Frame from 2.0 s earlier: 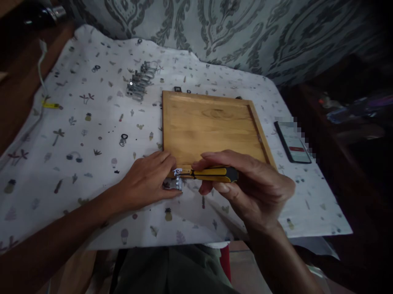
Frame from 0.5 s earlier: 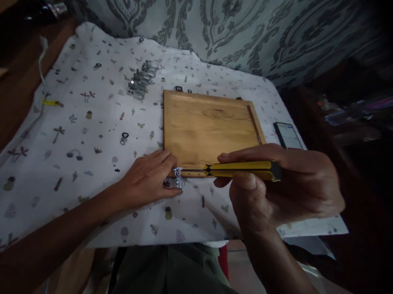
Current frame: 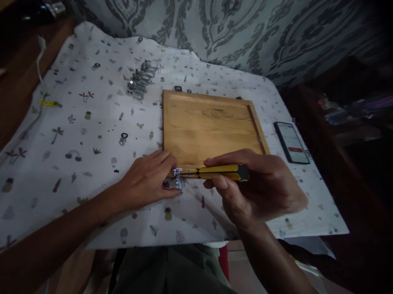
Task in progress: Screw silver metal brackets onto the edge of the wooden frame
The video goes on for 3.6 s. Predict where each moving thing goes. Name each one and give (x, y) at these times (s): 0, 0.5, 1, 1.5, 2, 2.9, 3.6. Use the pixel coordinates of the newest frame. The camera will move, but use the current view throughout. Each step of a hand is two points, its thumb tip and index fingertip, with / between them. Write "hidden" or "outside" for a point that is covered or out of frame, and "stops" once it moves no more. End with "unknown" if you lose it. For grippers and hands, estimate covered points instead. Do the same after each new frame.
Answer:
yellow and black screwdriver: (216, 172) (210, 172) (208, 171) (216, 168) (213, 170) (210, 162) (210, 167)
right hand: (205, 170)/(210, 162) (198, 175)/(204, 164) (202, 175)/(199, 162) (211, 171)/(217, 154) (207, 173)/(208, 159) (219, 171)/(215, 140) (206, 173)/(214, 155)

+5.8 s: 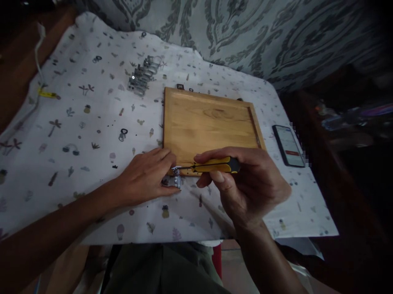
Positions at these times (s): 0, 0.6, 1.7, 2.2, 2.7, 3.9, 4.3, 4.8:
yellow and black screwdriver: (210, 166) (211, 167) (208, 170) (207, 171) (238, 171) (212, 172) (211, 169) (216, 170)
right hand: (205, 173)/(208, 157) (207, 174)/(215, 157) (203, 178)/(203, 163) (198, 177)/(199, 163) (248, 173)/(233, 157) (210, 179)/(214, 161) (208, 176)/(206, 155) (218, 176)/(218, 157)

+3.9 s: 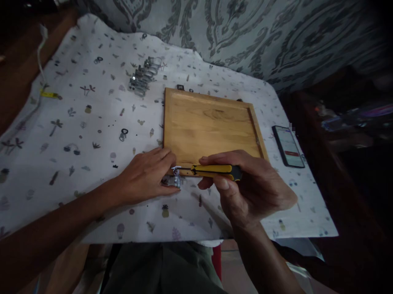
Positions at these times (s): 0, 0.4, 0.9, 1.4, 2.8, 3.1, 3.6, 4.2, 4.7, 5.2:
yellow and black screwdriver: (211, 171) (210, 168) (215, 169) (218, 173) (215, 174) (213, 172) (214, 170) (207, 172) (213, 174) (222, 166)
right hand: (210, 178)/(213, 160) (207, 175)/(206, 154) (217, 175)/(217, 156) (221, 176)/(221, 159) (209, 180)/(207, 163) (206, 177)/(209, 161) (211, 182)/(217, 156) (202, 180)/(197, 164) (209, 181)/(207, 161) (231, 162)/(219, 152)

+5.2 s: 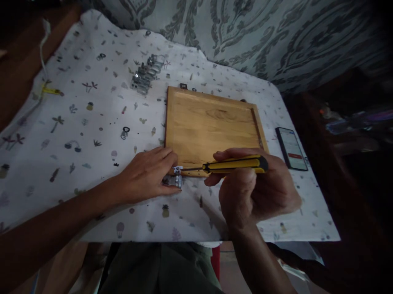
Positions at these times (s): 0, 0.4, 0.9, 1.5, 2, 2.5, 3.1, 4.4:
yellow and black screwdriver: (226, 167) (221, 165) (219, 163) (218, 161) (215, 165) (209, 167) (212, 163) (212, 169)
right hand: (236, 163)/(223, 152) (234, 163)/(220, 151) (228, 161)/(217, 149) (226, 159)/(217, 148) (207, 168)/(216, 156) (206, 175)/(202, 153) (204, 165)/(210, 157) (197, 171)/(208, 168)

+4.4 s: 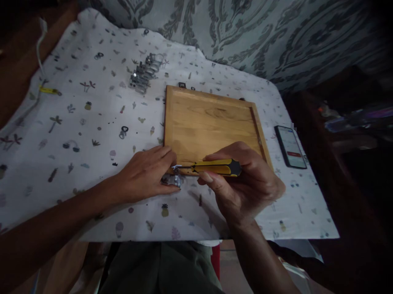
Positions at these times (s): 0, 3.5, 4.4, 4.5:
yellow and black screwdriver: (211, 167) (231, 177) (218, 176) (217, 173)
right hand: (196, 169)/(207, 166) (239, 182)/(222, 168) (214, 182)/(208, 170) (213, 179)/(208, 168)

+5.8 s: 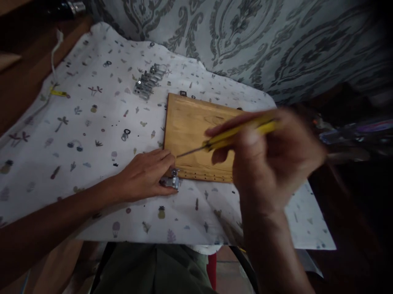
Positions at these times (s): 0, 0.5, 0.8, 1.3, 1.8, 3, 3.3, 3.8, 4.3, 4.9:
yellow and black screwdriver: (230, 137) (233, 163) (221, 167) (214, 166) (205, 166) (203, 168) (204, 167) (216, 174) (212, 171) (208, 166)
right hand: (236, 115)/(222, 128) (246, 160)/(227, 155) (226, 161)/(215, 159) (216, 163)/(209, 159) (204, 170)/(195, 161) (195, 169)/(196, 164) (196, 167)/(196, 163) (222, 173)/(212, 166) (212, 168)/(208, 163) (204, 167)/(204, 160)

